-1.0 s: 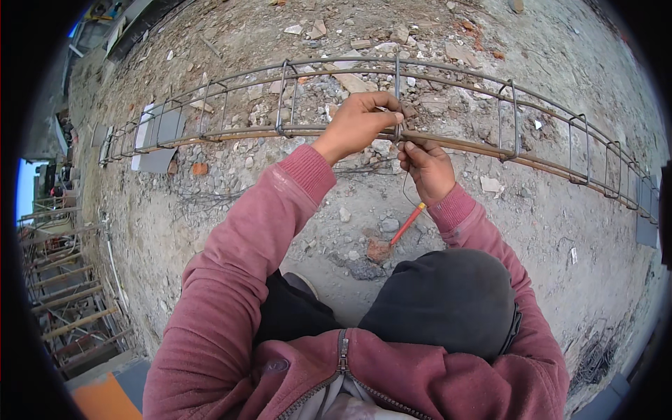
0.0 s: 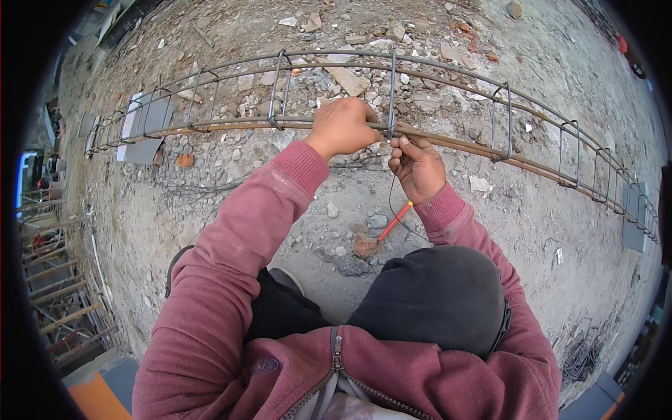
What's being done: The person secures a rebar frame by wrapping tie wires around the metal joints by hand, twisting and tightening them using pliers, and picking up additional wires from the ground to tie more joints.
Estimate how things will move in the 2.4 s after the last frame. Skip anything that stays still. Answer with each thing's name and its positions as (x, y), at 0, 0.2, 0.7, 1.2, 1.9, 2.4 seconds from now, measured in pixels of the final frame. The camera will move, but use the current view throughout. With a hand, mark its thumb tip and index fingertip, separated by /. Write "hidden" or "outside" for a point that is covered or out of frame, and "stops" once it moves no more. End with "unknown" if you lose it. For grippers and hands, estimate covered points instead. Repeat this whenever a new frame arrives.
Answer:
thin metal tie wire: (396, 168) (401, 167) (406, 137) (408, 133) stops
left hand: (373, 134)/(366, 124) (382, 138)/(377, 127) (392, 110)/(386, 112) (397, 116)/(395, 115) (400, 119)/(398, 117) (401, 119)/(407, 101)
right hand: (404, 137)/(399, 133) (403, 142)/(398, 135) (411, 147)/(405, 133) (419, 143)/(420, 150) (419, 143)/(419, 150) (428, 142)/(434, 141)

